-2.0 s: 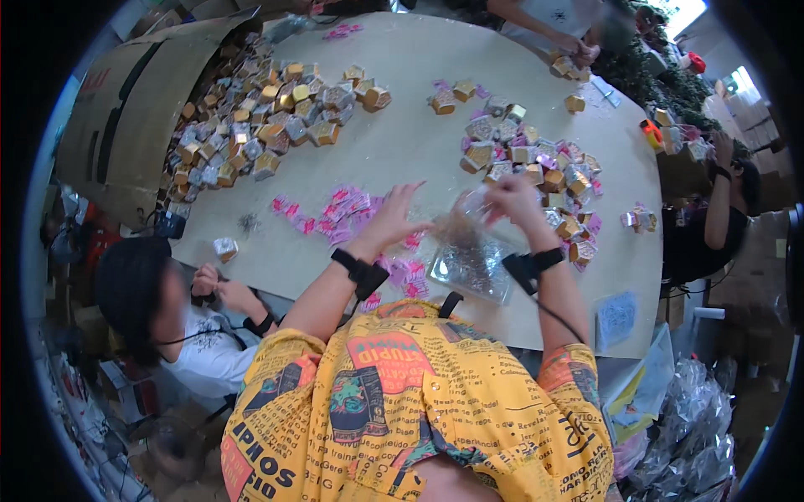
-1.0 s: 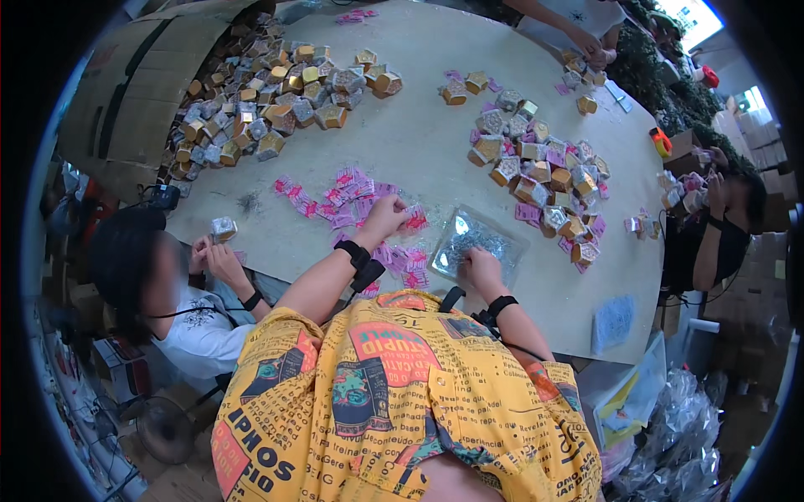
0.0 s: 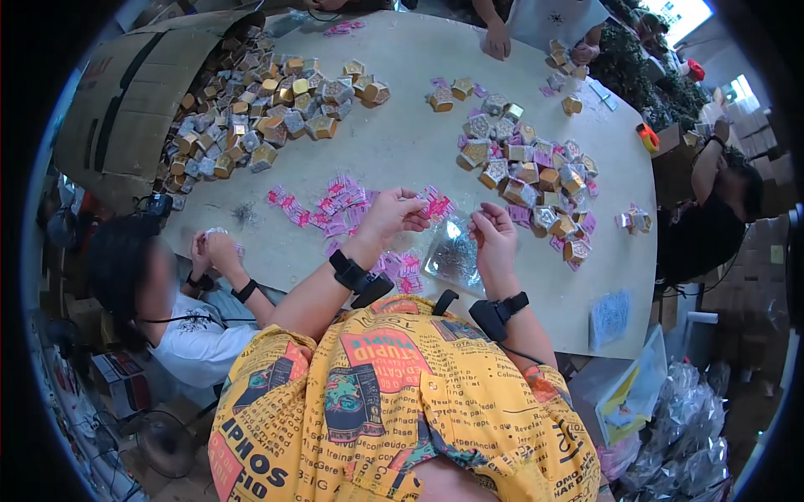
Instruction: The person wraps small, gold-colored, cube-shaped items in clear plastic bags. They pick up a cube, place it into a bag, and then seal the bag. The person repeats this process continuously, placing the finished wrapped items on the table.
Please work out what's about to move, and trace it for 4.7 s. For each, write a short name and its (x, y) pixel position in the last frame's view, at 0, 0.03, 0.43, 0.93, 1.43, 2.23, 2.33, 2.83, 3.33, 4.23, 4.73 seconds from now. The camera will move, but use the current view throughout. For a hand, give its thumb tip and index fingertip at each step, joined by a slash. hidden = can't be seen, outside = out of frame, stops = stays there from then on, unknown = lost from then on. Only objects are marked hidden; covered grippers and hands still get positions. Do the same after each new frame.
gold and silver faceted ornament: (322, 127) (322, 127) (322, 127) (322, 127) (322, 127) (322, 127) (332, 131) (391, 156) (418, 184) (413, 203) (414, 180)
pink paper tag: (435, 203) (434, 204) (436, 206) (437, 219) (439, 234) hidden hidden hidden hidden hidden hidden
left hand: (423, 200)/(421, 199) (423, 200)/(421, 199) (426, 201)/(420, 189) (438, 213)/(432, 211) (429, 228)/(433, 223) (352, 144)/(351, 139) (337, 123)/(336, 116) (386, 163)/(390, 152) (430, 189)/(436, 176) (418, 176)/(423, 185) (390, 158)/(410, 166)
right hand: (477, 215)/(480, 207) (476, 213)/(481, 205) (460, 209)/(463, 204) (449, 211)/(447, 204) (445, 228)/(445, 229) (430, 217)/(429, 214) (435, 215)/(436, 214) (437, 200)/(434, 204) (449, 187)/(446, 190) (449, 205)/(450, 204) (445, 203)/(448, 200)

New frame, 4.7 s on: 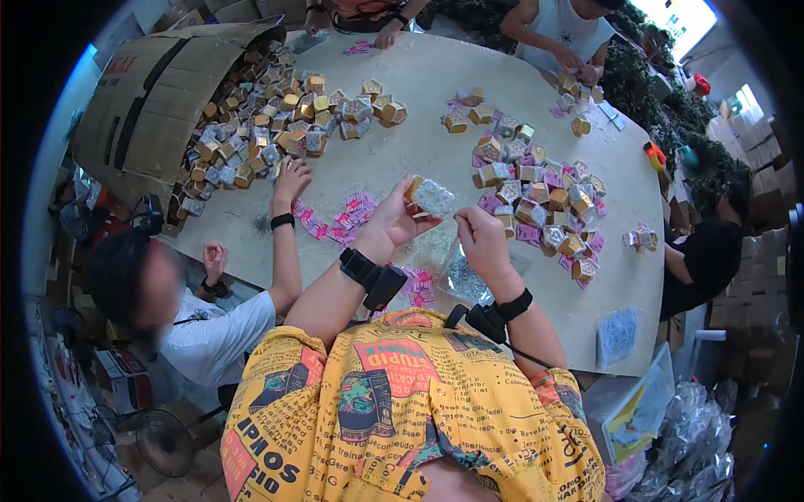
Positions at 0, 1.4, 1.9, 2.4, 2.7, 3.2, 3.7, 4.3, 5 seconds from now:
gold and silver faceted ornament: (430, 197) (429, 200) (430, 202) (431, 202) (431, 202) (432, 202) (429, 215) (478, 206) (499, 221)
left hand: (408, 176)/(426, 185) (409, 182)/(428, 190) (410, 182)/(427, 191) (408, 180)/(426, 189) (408, 177)/(427, 187) (412, 180)/(429, 186) (412, 192)/(429, 201) (416, 202)/(421, 212) (402, 272)/(401, 252)
right hand: (459, 219)/(462, 217) (456, 217)/(458, 217) (456, 217)/(457, 217) (454, 218)/(453, 220) (455, 219)/(454, 221) (455, 221)/(452, 225) (449, 227)/(449, 234) (501, 204)/(498, 208) (474, 283)/(473, 280)

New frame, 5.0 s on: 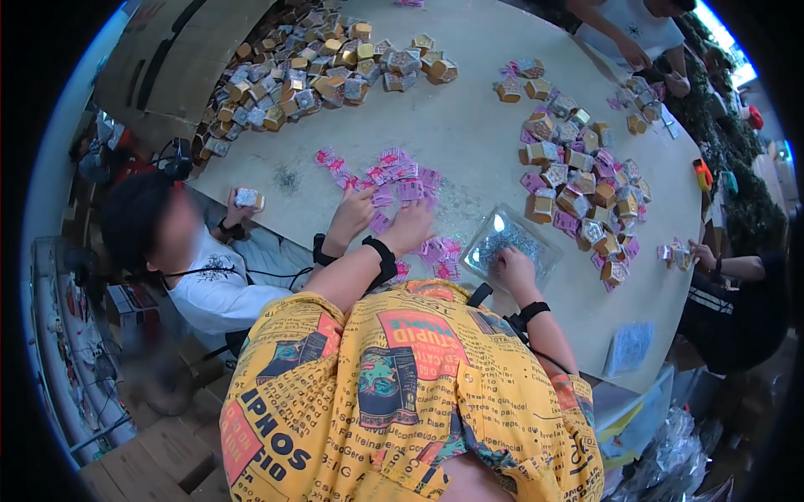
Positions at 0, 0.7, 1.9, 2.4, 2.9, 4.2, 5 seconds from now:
pink paper tag: hidden hidden (482, 200) (483, 212) (483, 213) (479, 191) (520, 162)
left hand: (429, 238)/(432, 216) (439, 220)/(437, 217) (481, 190)/(482, 184) (476, 200)/(475, 197) (475, 198)/(473, 194) (470, 193)/(467, 202) (398, 83)/(379, 71)
right hand: (502, 262)/(501, 258) (512, 241)/(513, 243) (493, 192)/(489, 188) (493, 196)/(491, 193) (488, 203)/(483, 203) (479, 202)/(478, 198) (494, 180)/(494, 179)

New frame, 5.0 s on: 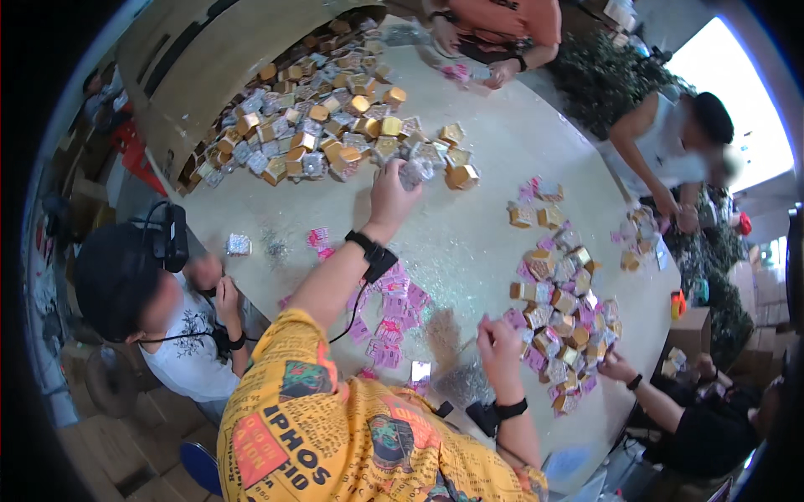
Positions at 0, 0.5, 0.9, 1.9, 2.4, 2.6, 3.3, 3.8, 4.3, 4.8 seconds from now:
gold and silver faceted ornament: (416, 172) (472, 280) (470, 301) (471, 321) (462, 334) (455, 339) (517, 321) hidden hidden hidden
left hand: (416, 185)/(401, 165) (464, 297)/(478, 268) (460, 319)/(481, 292) (460, 339)/(483, 316) (452, 351)/(474, 330) (446, 352)/(468, 331) (397, 345)/(407, 322) (402, 367)/(415, 350) (406, 357)/(415, 348) (414, 338)/(419, 320)
right hand: (483, 330)/(483, 329) (501, 307)/(505, 305) (496, 329)/(502, 329) (497, 344)/(497, 339) (480, 346)/(480, 345) (471, 344)/(472, 346) (517, 348)/(516, 339) (504, 363)/(504, 354) (462, 374)/(464, 370) (463, 379)/(465, 377)

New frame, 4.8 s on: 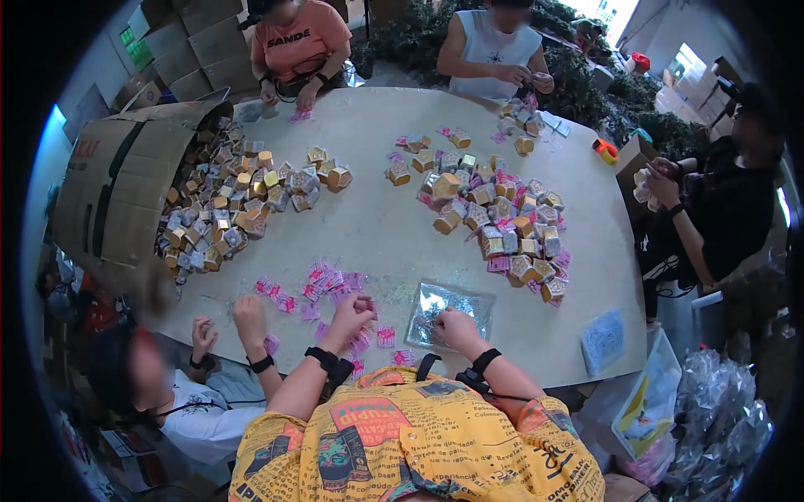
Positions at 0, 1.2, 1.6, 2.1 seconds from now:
pink paper tag: (364, 305) (395, 284) (405, 290) (409, 292)
left hand: (372, 315)/(369, 300) (385, 286)/(400, 270) (394, 292)/(408, 277) (400, 293)/(413, 279)
right hand: (441, 326)/(442, 325) (454, 310)/(454, 310) (455, 309)/(452, 304) (463, 317)/(461, 311)

